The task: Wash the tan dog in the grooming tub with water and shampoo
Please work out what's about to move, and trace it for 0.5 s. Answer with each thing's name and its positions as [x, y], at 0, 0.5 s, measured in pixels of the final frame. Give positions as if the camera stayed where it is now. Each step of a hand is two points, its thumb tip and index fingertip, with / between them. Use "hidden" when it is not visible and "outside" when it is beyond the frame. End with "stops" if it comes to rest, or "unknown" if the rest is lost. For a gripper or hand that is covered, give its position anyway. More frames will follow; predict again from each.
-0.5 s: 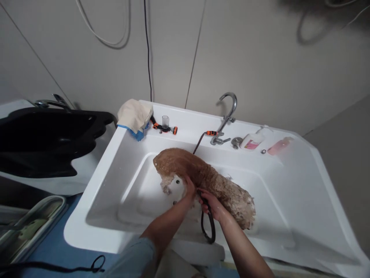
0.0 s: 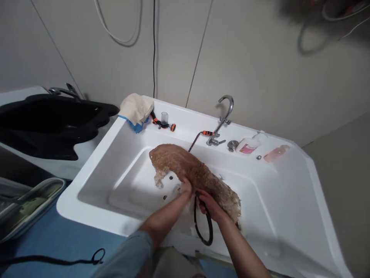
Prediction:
spray nozzle with dark hose: [200, 198] [212, 203]
right hand: [198, 198]/[195, 190] [212, 204]/[208, 195]

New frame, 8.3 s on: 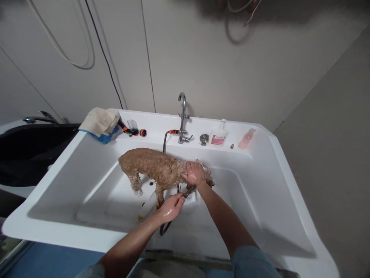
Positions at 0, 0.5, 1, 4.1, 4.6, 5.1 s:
spray nozzle with dark hose: [188, 192] [188, 186] [186, 199] [209, 196] [211, 180] [202, 175]
wet tan dog: [162, 169] [161, 171] [162, 174] [171, 176] stops
left hand: [183, 194]/[184, 200] [187, 190]/[191, 183] [182, 203]/[189, 198] [207, 196]/[206, 197] unknown
right hand: [182, 173]/[186, 163] [196, 176]/[195, 169] [194, 193]/[189, 187] [209, 195]/[203, 196] [204, 178]/[201, 176] [196, 172]/[193, 169]

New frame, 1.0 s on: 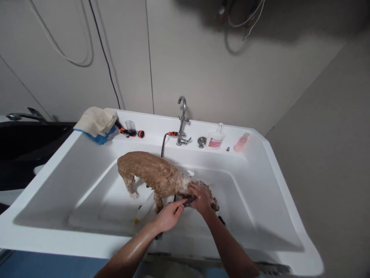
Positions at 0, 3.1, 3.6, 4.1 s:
spray nozzle with dark hose: [188, 201] [208, 198] [210, 181] [201, 176]
wet tan dog: [162, 176] [171, 178] stops
left hand: [184, 205]/[190, 199] [206, 197]/[204, 198] unknown
right hand: [193, 195]/[188, 189] [208, 197]/[202, 197] [204, 179]/[200, 178] [196, 174]/[192, 171]

